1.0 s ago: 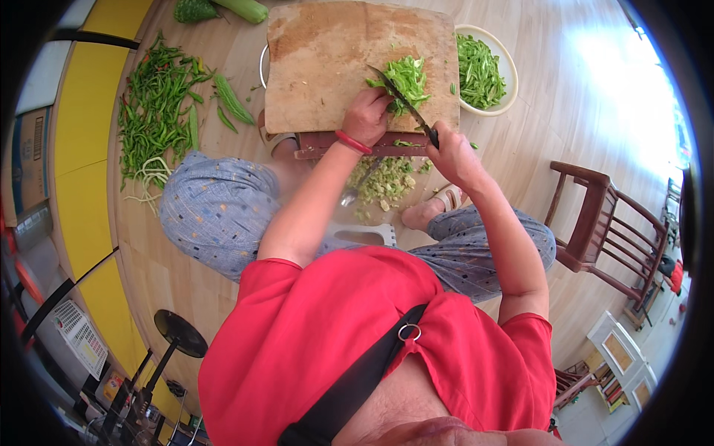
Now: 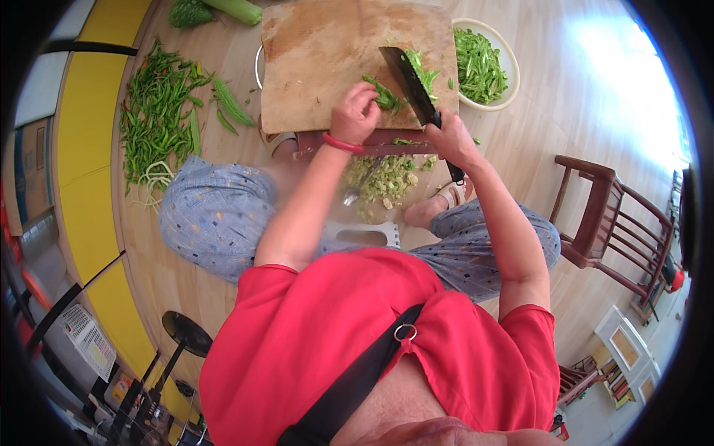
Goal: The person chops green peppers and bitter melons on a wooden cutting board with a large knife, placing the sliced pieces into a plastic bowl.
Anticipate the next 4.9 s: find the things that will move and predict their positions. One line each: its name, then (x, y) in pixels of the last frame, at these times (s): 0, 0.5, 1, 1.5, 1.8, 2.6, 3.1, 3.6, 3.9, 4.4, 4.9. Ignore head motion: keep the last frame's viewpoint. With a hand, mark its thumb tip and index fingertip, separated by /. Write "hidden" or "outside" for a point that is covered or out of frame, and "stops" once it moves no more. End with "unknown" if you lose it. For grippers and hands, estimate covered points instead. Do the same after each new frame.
large black knife: (417, 98) (406, 112) (406, 119) (401, 116) (402, 109) (398, 109) (397, 107) (399, 107) (405, 102) (398, 105) (394, 118)
small bitter melon piece: hidden (340, 85) (340, 85) (340, 85) (340, 85) (340, 85) (340, 85) (340, 85) (337, 75) (351, 97) (357, 101)
left hand: (372, 102)/(378, 94) (377, 110)/(386, 105) (381, 109)/(384, 107) (377, 109)/(382, 107) (378, 109)/(385, 106) (378, 110)/(384, 105) (379, 109)/(385, 104) (374, 101)/(378, 96) (343, 80)/(337, 73) (344, 103)/(341, 97) (351, 102)/(355, 94)
right hand: (431, 126)/(433, 125) (427, 150)/(434, 145) (422, 155)/(432, 148) (418, 153)/(427, 146) (415, 148)/(424, 143) (413, 151)/(423, 146) (410, 146)/(420, 140) (411, 141)/(417, 139) (418, 137)/(423, 137) (411, 144)/(419, 142) (409, 156)/(414, 154)

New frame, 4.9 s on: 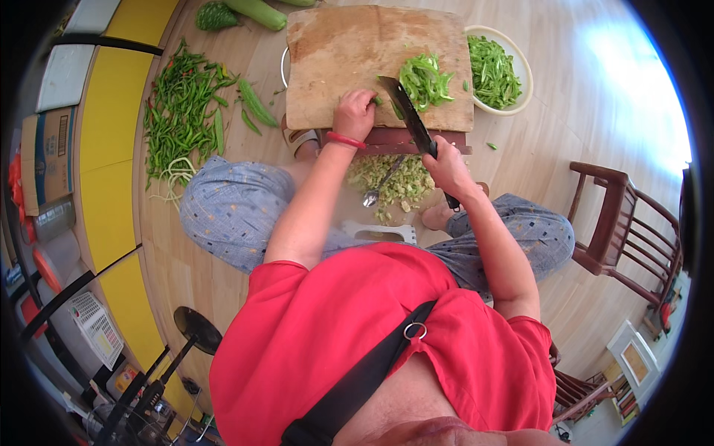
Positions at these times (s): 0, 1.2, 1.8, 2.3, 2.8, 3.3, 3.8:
large black knife: (413, 119) (409, 116) (427, 108) (416, 131) (409, 129) (410, 128) (400, 120)
right hand: (427, 156)/(432, 154) (428, 151)/(436, 144) (442, 145)/(448, 142) (438, 165)/(444, 161) (429, 162)/(434, 157) (431, 162)/(437, 157) (419, 153)/(423, 149)

